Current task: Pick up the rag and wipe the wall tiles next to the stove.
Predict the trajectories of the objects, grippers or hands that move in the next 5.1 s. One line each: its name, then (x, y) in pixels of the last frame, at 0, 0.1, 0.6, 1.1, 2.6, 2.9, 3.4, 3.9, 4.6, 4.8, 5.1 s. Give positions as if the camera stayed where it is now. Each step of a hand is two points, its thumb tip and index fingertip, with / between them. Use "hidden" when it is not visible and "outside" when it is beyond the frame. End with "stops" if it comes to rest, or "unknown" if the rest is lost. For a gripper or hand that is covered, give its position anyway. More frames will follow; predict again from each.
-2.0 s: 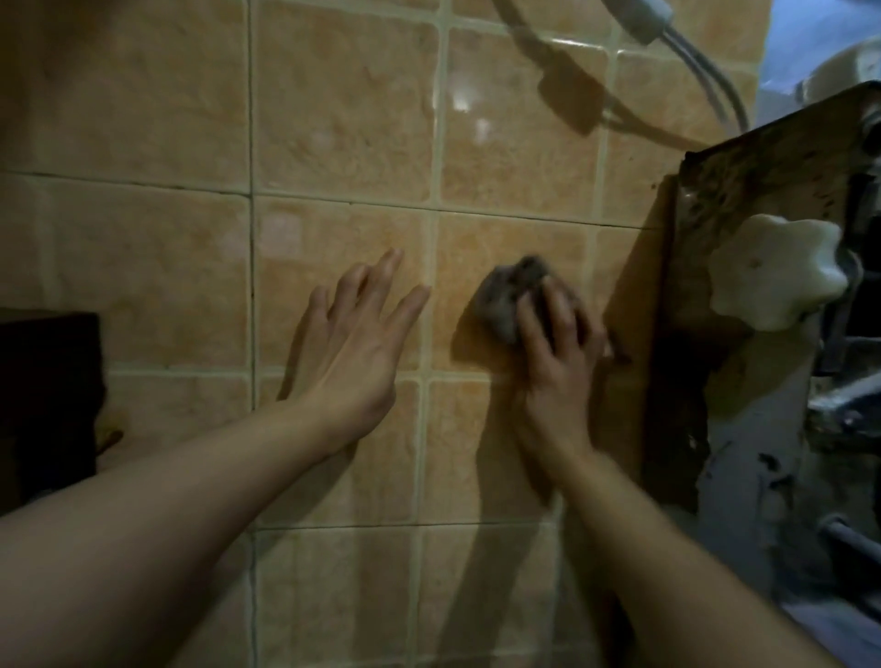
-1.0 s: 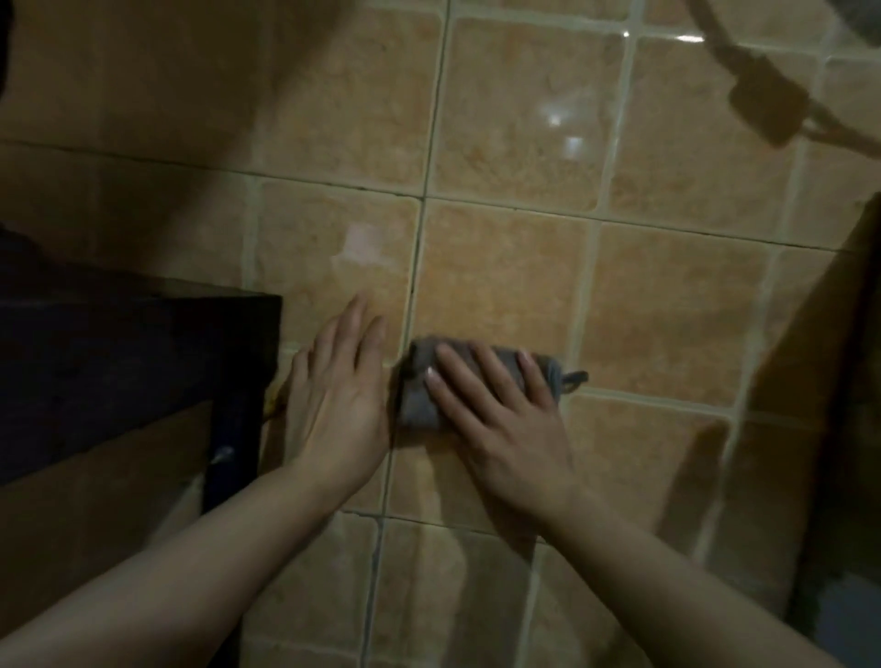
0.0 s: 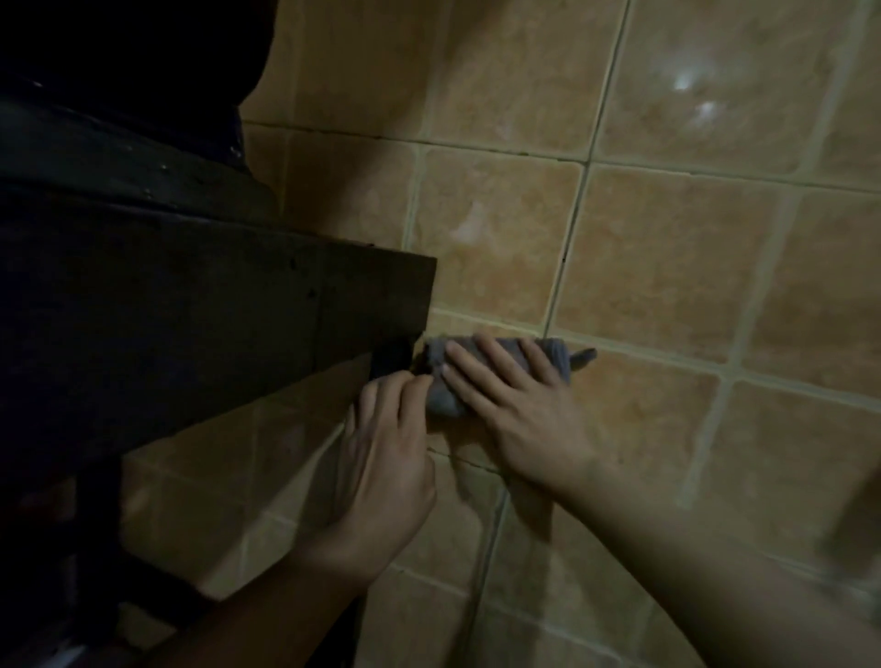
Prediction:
grey rag: (489, 366) (493, 327) (462, 479) (535, 491) (840, 492) outside (799, 622) (760, 561) (589, 655) (579, 539) (531, 591)
left hand: (419, 445)/(428, 377) (406, 446)/(417, 381) (399, 487)/(409, 413) (458, 501)/(468, 423) (688, 531)/(743, 447) (701, 560)/(765, 481) (635, 628)/(687, 549) (589, 629)/(635, 555) (476, 628)/(506, 545) (466, 615)/(493, 529) (427, 615)/(454, 529)
right hand: (489, 419)/(456, 367) (496, 368)/(467, 317) (461, 533)/(427, 487) (543, 537)/(503, 478) (850, 546)/(854, 480) outside (811, 650)/(805, 600) (775, 607)/(768, 549) outside/(565, 635) (600, 565)/(595, 521) (539, 602)/(517, 555)

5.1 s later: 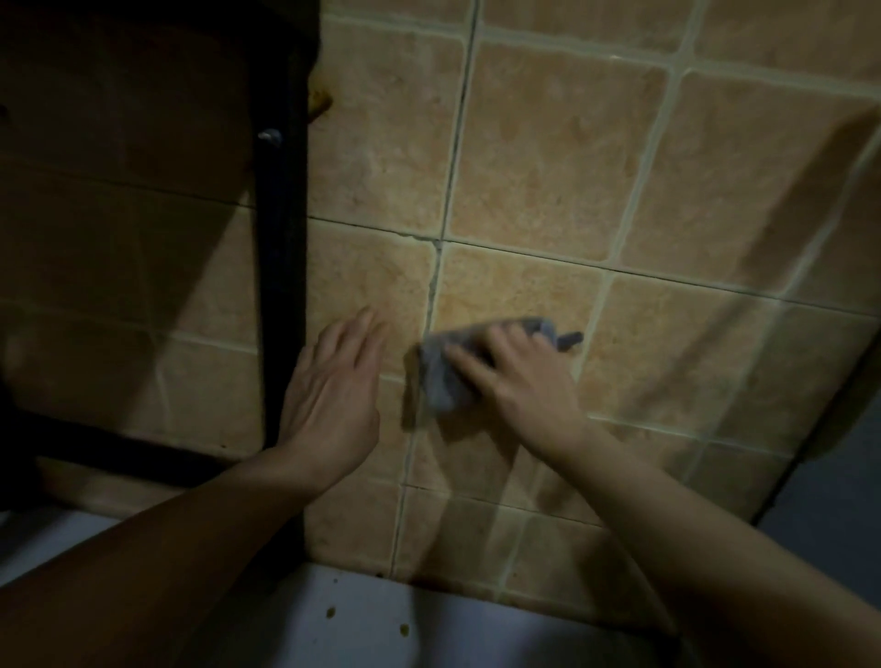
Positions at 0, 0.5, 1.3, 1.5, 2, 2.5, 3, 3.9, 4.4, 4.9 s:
grey rag: (471, 358) (426, 301) (351, 324) (351, 376) (404, 369) (501, 378) (564, 422) (676, 430) (634, 483) (568, 474)
left hand: (367, 394)/(387, 308) (316, 416)/(330, 330) (291, 430)/(277, 340) (292, 426)/(277, 344) (323, 445)/(328, 361) (390, 453)/(410, 376) (471, 456)/(510, 386) (537, 489)/(586, 431) (505, 519)/(552, 467) (463, 529)/(493, 470)
right hand: (479, 364)/(456, 331) (437, 318)/(423, 275) (351, 357)/(343, 316) (348, 416)/(339, 381) (409, 400)/(390, 367) (521, 408)/(504, 368) (560, 463)/(561, 411) (688, 460)/(686, 417) (625, 520)/(642, 471) (550, 520)/(574, 459)

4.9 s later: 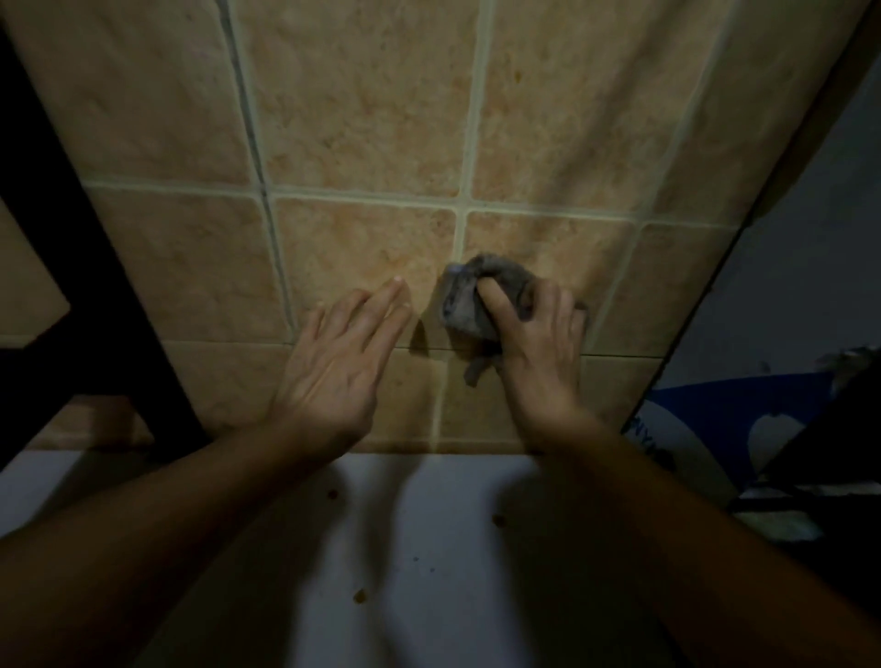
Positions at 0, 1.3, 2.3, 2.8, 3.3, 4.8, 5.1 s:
grey rag: (487, 296) (278, 310) (172, 278) (251, 405) (316, 398) (533, 396) (527, 415)
left hand: (364, 375)/(398, 306) (232, 422)/(215, 338) (178, 447)/(114, 370) (205, 457)/(144, 388) (269, 462)/(231, 390) (411, 448)/(417, 378) (387, 467)/(392, 394)
right hand: (473, 353)/(491, 274) (315, 318)/(275, 267) (182, 298)/(164, 242) (266, 432)/(242, 395) (339, 412)/(303, 370) (542, 412)/(541, 358) (546, 440)/(542, 388)

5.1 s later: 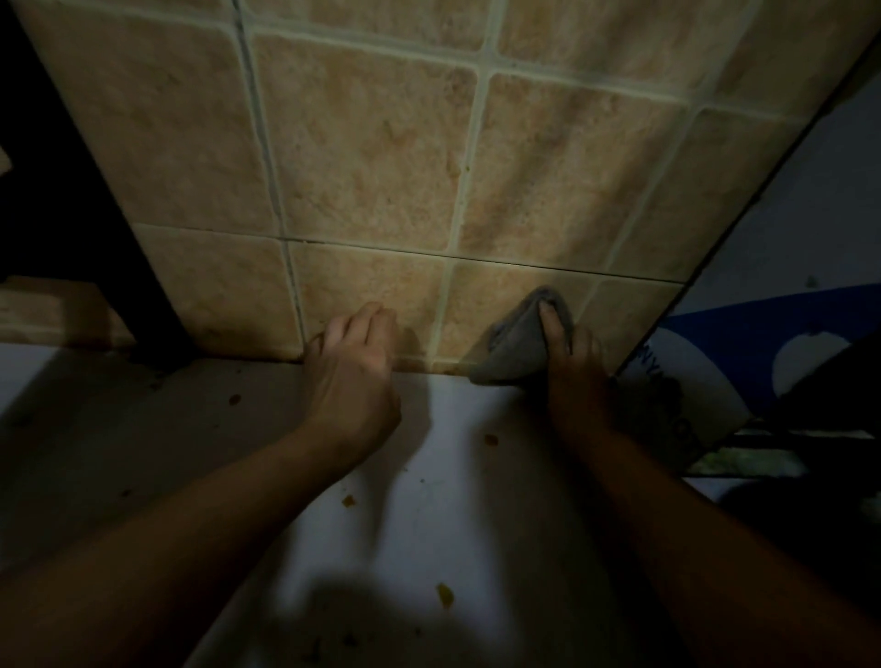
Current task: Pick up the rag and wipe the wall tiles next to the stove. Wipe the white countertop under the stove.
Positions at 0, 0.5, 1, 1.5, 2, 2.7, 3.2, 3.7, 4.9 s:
grey rag: (529, 339) (405, 363) (204, 325) (201, 332) (351, 358) (553, 380) (524, 384) (474, 405) (301, 418)
left hand: (380, 377)/(388, 303) (315, 389)/(306, 314) (220, 391)/(140, 329) (195, 409)/(119, 345) (237, 418)/(201, 351) (379, 423)/(387, 371) (394, 441)/(390, 370) (349, 465)/(354, 407) (244, 487)/(223, 420)
right hand: (546, 366)/(547, 311) (412, 350)/(407, 319) (233, 363)/(221, 323) (190, 367)/(170, 309) (362, 382)/(375, 378) (553, 389)/(530, 357) (550, 383)/(552, 350) (480, 420)/(494, 376) (327, 435)/(306, 404)

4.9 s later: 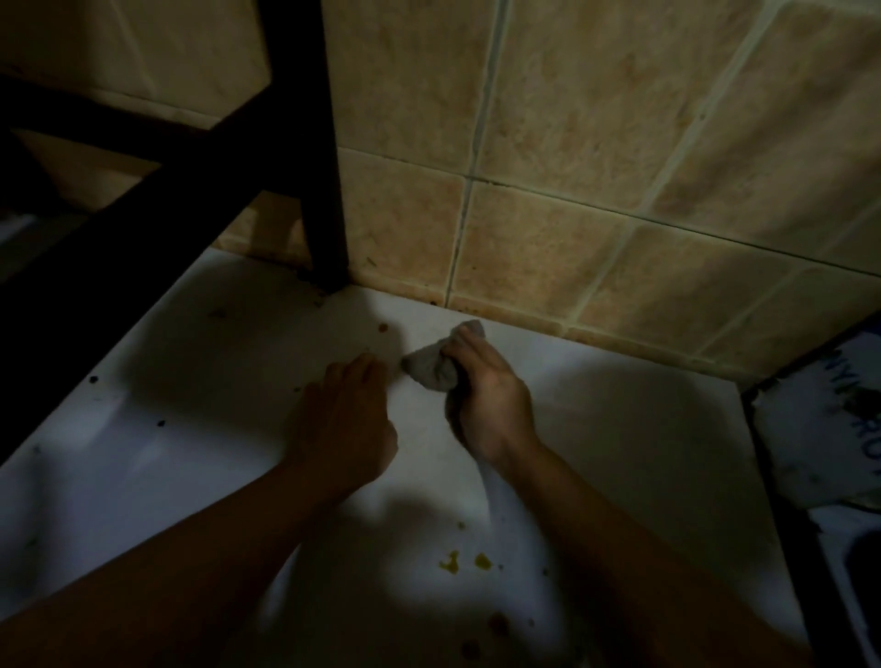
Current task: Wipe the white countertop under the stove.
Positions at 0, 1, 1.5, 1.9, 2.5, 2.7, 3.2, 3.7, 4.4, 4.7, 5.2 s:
grey rag: (443, 358) (333, 320) (269, 416) (252, 414) (225, 448) (272, 387) (338, 457) (437, 450) (654, 517) (585, 613) (558, 587)
left hand: (393, 409)/(379, 346) (313, 405)/(240, 344) (261, 438)/(195, 404) (254, 455)/(189, 435) (181, 478)/(105, 456) (211, 493)/(146, 457) (295, 507)/(269, 474) (363, 517)/(348, 446) (455, 547)/(453, 469) (479, 606)/(457, 493) (406, 632)/(390, 527)
right hand: (465, 379)/(449, 346) (344, 322)/(333, 294) (269, 434)/(254, 398) (267, 424)/(246, 374) (246, 437)/(194, 415) (293, 388)/(266, 348) (382, 471)/(341, 432) (475, 474)/(454, 431) (665, 517)/(667, 475) (635, 634)/(628, 576) (580, 612)/(565, 558)

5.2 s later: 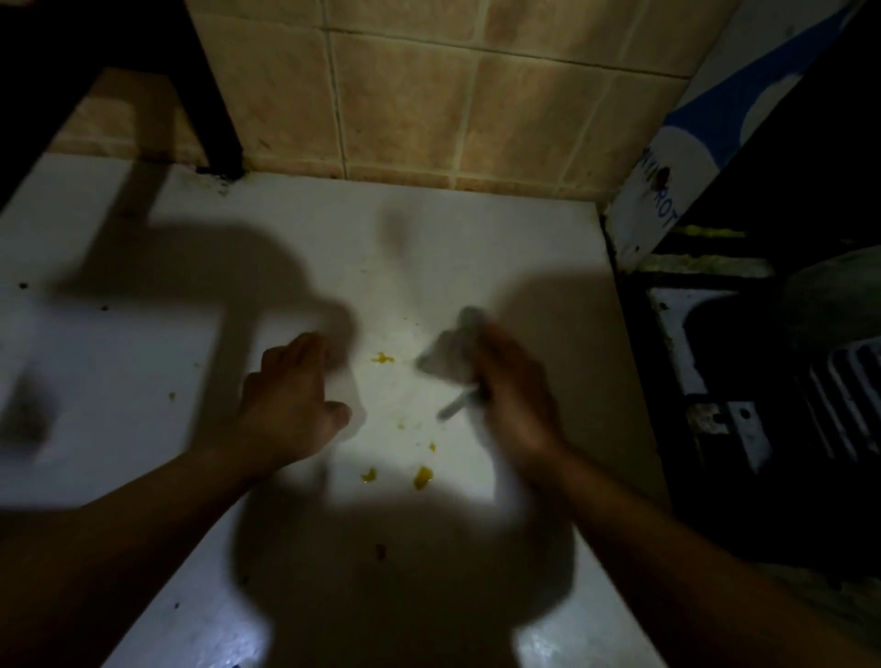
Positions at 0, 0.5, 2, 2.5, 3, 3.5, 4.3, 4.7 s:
grey rag: (456, 350) (391, 334) (328, 356) (329, 370) (352, 360) (283, 354) (192, 355) hidden
left hand: (352, 404)/(326, 344) (291, 427)/(284, 352) (282, 426)/(265, 354) (287, 427)/(274, 362) (283, 421)/(270, 367) (225, 473)/(193, 423) (176, 483)/(153, 447) (204, 481)/(179, 474)
right hand: (473, 362)/(458, 329) (425, 359)/(404, 311) (369, 387)/(329, 327) (360, 386)/(335, 349) (381, 373)/(349, 342) (314, 380)/(294, 345) (195, 367)/(191, 348) unknown

